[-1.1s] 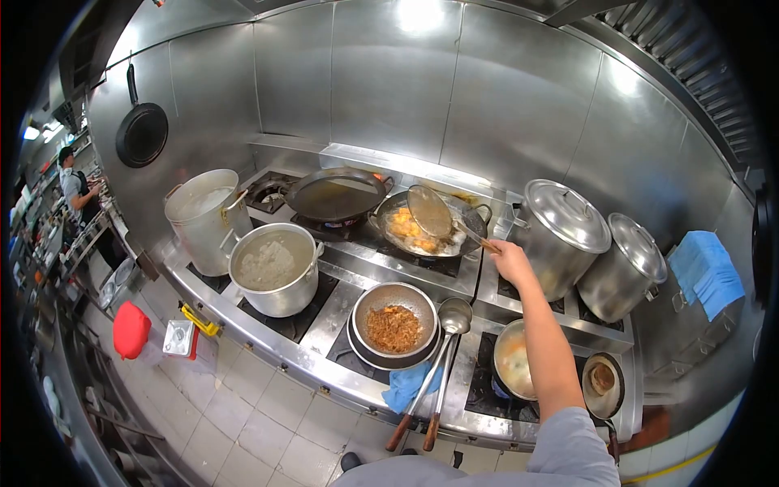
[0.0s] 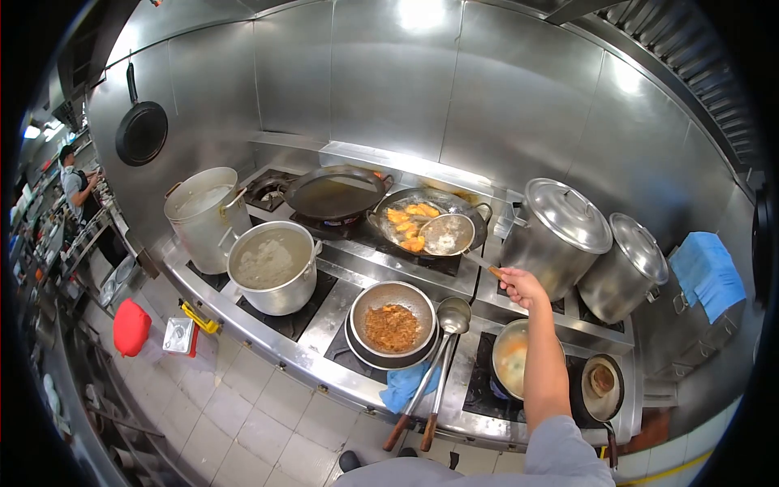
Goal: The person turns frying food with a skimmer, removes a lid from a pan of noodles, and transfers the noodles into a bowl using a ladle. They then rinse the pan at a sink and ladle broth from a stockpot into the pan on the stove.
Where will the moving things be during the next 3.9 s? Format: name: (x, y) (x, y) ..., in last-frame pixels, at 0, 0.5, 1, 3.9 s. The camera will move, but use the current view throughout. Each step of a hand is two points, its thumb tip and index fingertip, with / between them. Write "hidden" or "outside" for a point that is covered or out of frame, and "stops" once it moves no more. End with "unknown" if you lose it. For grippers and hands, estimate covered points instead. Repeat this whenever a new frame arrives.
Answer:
wire mesh skimmer with wooden handle: hidden (457, 231) (407, 315) hidden

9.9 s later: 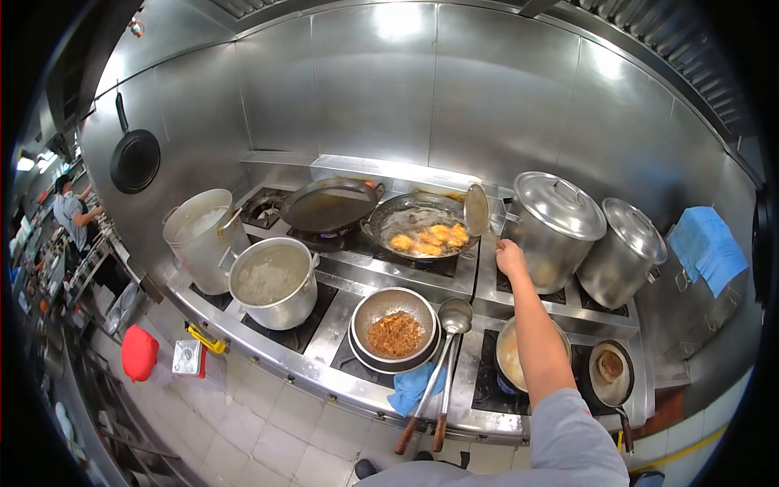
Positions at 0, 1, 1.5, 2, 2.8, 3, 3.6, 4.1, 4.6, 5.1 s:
wire mesh skimmer with wooden handle: hidden hidden hidden (434, 227) (396, 346) stops
glass lid with black knob: (512, 354) (512, 354) (512, 354) (512, 354) (512, 354) (512, 354) (512, 354) (512, 354) (534, 352) (574, 339)

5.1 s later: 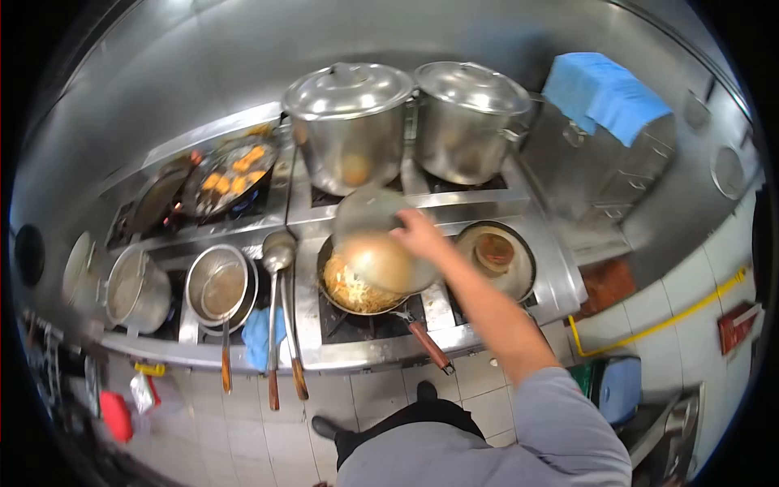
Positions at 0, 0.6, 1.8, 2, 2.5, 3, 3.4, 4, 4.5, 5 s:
glass lid with black knob: (383, 240) (577, 223) (531, 157) stops
noodle frying pan with wooden handle: (364, 273) (364, 273) (364, 273) (364, 273) (364, 273) (364, 273) (364, 273) (364, 277) (365, 294) (378, 294)
long steel ladle with wooden handle: (273, 317) (273, 317) (273, 317) (273, 317) (272, 321) (292, 319) (346, 301) (457, 311) (448, 305) (440, 312)
left hand: (323, 479)/(323, 478) (413, 364)/(416, 359) (364, 374)/(360, 373) (365, 371)/(363, 371) (266, 400)/(272, 394) (308, 397)/(315, 392) (407, 352)/(427, 348) (387, 355)/(384, 362) (406, 390)/(402, 389) (403, 383)/(399, 378)
right hand: (394, 231)/(399, 209) (575, 222)/(576, 209) (528, 191)/(523, 181) (539, 211)/(533, 201) (453, 407)/(429, 397) (292, 362)/(301, 362) (368, 380)/(359, 365) (486, 382)/(480, 371) (494, 381)/(485, 362) (493, 379)/(487, 348)

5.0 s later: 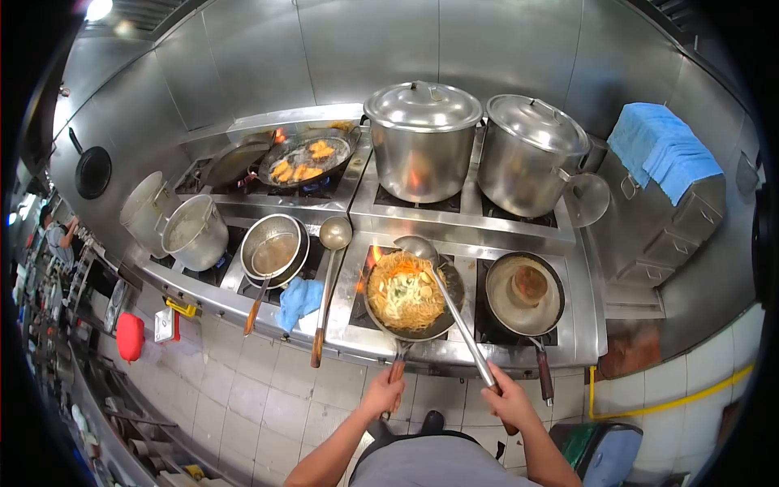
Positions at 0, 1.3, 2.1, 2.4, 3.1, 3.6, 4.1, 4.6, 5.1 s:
noodle frying pan with wooden handle: (411, 293) (410, 277) (410, 277) (410, 277) (387, 330) (254, 417) (192, 453) (121, 443) (103, 466)
long steel ladle with wooden handle: (458, 319) (446, 315) (473, 311) (474, 311) (452, 305) (297, 393) (212, 416) (144, 403) (102, 433)
left hand: (406, 374)/(404, 369) (362, 368)/(369, 364) (375, 359)/(375, 357) (383, 367)/(391, 366) (405, 429)/(401, 422) (327, 477)/(326, 477) outside (154, 469)/(156, 470) (123, 466)/(126, 469)
right hand: (484, 392)/(489, 362) (492, 358)/(487, 337) (502, 377)/(502, 355) (498, 374)/(500, 352) (495, 373)/(490, 349) (371, 430)/(350, 412) (231, 440)/(219, 427) (145, 408)/(138, 400) (97, 409)/(92, 410)

